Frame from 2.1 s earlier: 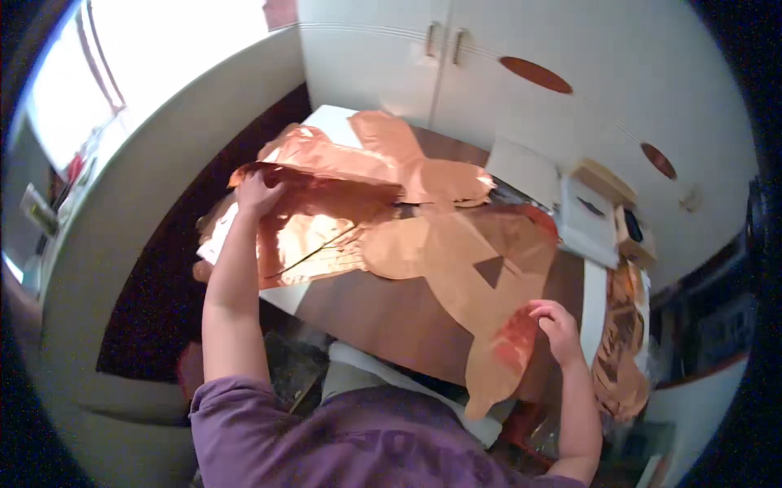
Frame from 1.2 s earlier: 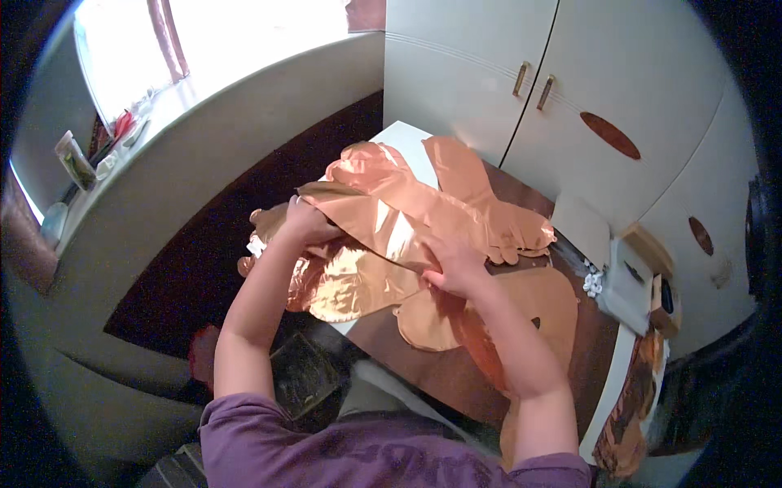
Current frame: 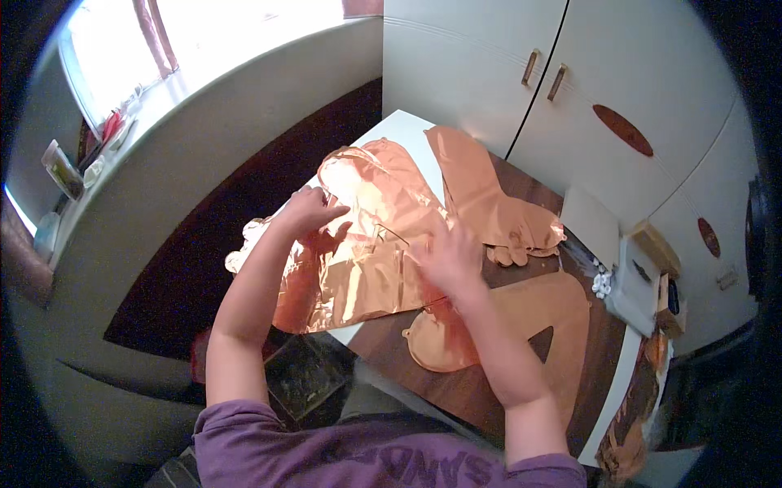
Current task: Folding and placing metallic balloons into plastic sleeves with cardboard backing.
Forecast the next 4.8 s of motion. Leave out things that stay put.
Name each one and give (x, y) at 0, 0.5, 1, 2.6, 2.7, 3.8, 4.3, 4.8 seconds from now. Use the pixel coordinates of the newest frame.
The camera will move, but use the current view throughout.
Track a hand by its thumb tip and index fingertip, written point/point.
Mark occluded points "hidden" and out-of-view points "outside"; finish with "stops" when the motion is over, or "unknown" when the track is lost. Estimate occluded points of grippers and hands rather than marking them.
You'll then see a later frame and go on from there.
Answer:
stack of rose-gold letter A foil balloons: (364, 244) (368, 240) (380, 249) (369, 251) (372, 252) (360, 238) stops
left hand: (346, 207)/(323, 206) (351, 198)/(321, 186) (360, 223)/(328, 206) (320, 293)/(331, 272) (318, 293)/(331, 271) (506, 360)/(532, 340) (600, 374)/(611, 367) (625, 378)/(634, 363)
right hand: (417, 248)/(441, 218) (432, 256)/(458, 236) (441, 240)/(457, 228) (404, 223)/(411, 205) (407, 221)/(414, 204) (636, 358)/(635, 359) (638, 363)/(638, 371) (637, 364)/(637, 365)

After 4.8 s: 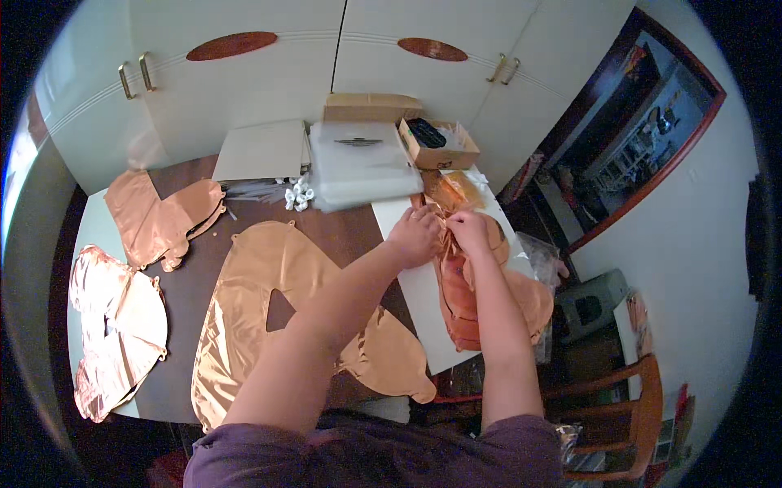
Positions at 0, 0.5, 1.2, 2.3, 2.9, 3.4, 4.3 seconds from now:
rose-gold letter L foil balloon: (491, 268) (573, 230) (434, 244) (250, 332) (229, 324) stops
left hand: (438, 244)/(437, 223) (448, 259)/(434, 211) (325, 273)/(325, 239) (227, 359)/(219, 323) (199, 263)/(198, 253) (178, 248)/(179, 239) (174, 226)/(175, 228)
right hand: (447, 219)/(450, 220) (594, 221)/(584, 211) (445, 230)/(443, 234) (284, 291)/(288, 254) (246, 205)/(252, 207) (202, 248)/(200, 245) (199, 255)/(194, 250)

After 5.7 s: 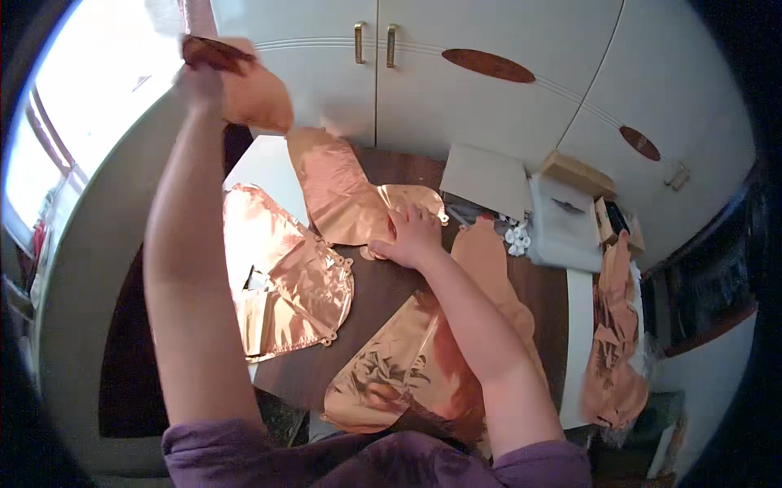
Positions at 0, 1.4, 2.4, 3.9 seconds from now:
rose-gold boot-shaped letter foil balloon: (244, 85) (494, 327) (477, 373) (477, 375)
left hand: (198, 52)/(200, 63) (428, 390)/(448, 350) (410, 386)/(424, 346) (429, 399)/(441, 369)
right hand: (367, 248)/(387, 210) (600, 294)/(596, 281) (480, 436)/(479, 426) (487, 459)/(480, 457)

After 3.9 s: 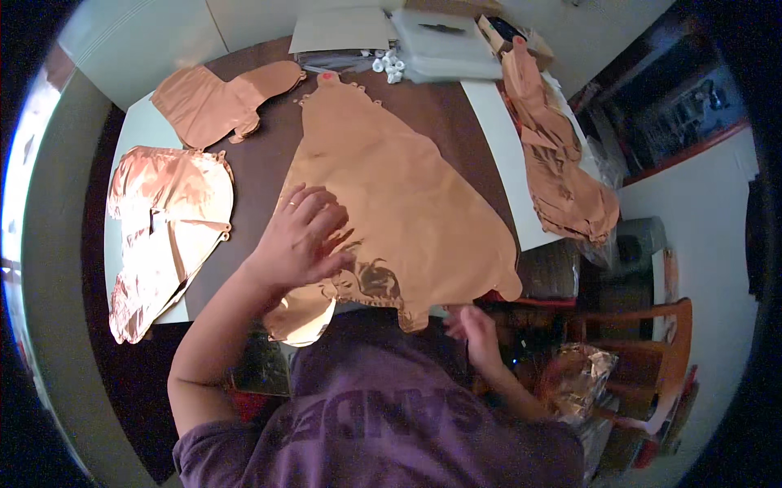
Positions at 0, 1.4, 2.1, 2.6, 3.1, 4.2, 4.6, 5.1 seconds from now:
rose-gold boot-shaped letter foil balloon: (379, 201) (374, 178) (377, 177) (375, 175) (377, 180) (380, 183) (375, 179) (369, 170)
left hand: (350, 254)/(344, 213) (386, 250)/(402, 210) (381, 244)/(407, 212) (385, 238)/(407, 207) (395, 249)/(414, 217) unknown
right hand: (461, 311)/(454, 311) (438, 269)/(435, 251) (413, 264)/(422, 217) (407, 268)/(418, 216) (425, 267)/(426, 224) (438, 295)/(428, 275) (421, 252)/(417, 226) (419, 240)/(416, 213)

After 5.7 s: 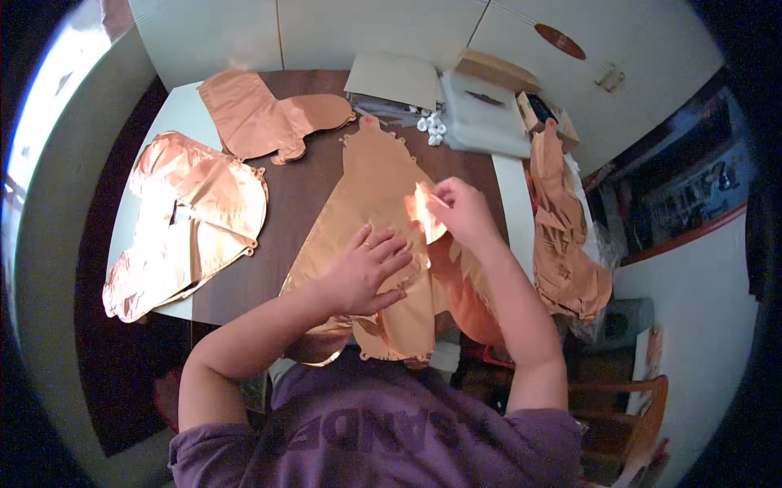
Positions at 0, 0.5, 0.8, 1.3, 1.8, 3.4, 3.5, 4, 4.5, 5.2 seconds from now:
rose-gold letter A foil balloon: (318, 262) (318, 262) (318, 262) (318, 262) (318, 262) (323, 251) (322, 255) (319, 322) (320, 320) (346, 299)
rose-gold boot-shaped letter foil balloon: (393, 220) (392, 218) (392, 218) (393, 236) (396, 220) (392, 203) (391, 203) (388, 202) (390, 199) (388, 157)
left hand: (400, 293)/(408, 256) (403, 294)/(409, 255) (392, 287)/(399, 243) (339, 292)/(337, 242) (404, 303)/(414, 243) (378, 290)/(396, 245) (382, 290)/(398, 243) (364, 271)/(383, 236) (368, 260)/(382, 219) (425, 209)/(424, 189)
right hand: (429, 205)/(433, 195) (417, 222)/(417, 192) (415, 225)/(414, 190) unknown

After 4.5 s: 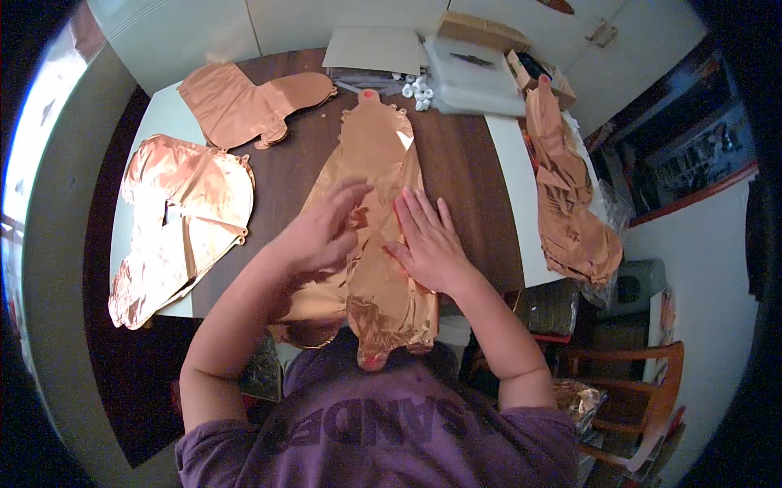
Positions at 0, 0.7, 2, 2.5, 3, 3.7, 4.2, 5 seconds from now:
rose-gold letter A foil balloon: (318, 303) (342, 279) (392, 250) (391, 245) (393, 243) (401, 243) (397, 226) (395, 217)
rose-gold boot-shaped letter foil balloon: (379, 171) (373, 128) (373, 150) (373, 151) (372, 151) (377, 151) (380, 144) (377, 140)
left hand: (361, 235)/(372, 192) (418, 178)/(414, 157) (373, 307)/(374, 279) (381, 256)/(365, 201) (382, 256)/(365, 200) (386, 240)/(366, 187) (374, 183)/(342, 133) (402, 265)/(370, 213)
right hand: (390, 243)/(402, 196) (389, 273)/(404, 220) (411, 233)/(414, 188) (407, 239)/(412, 192) (363, 317)/(361, 293) (362, 334)/(359, 290) (369, 309)/(368, 268) (387, 73)/(388, 72)

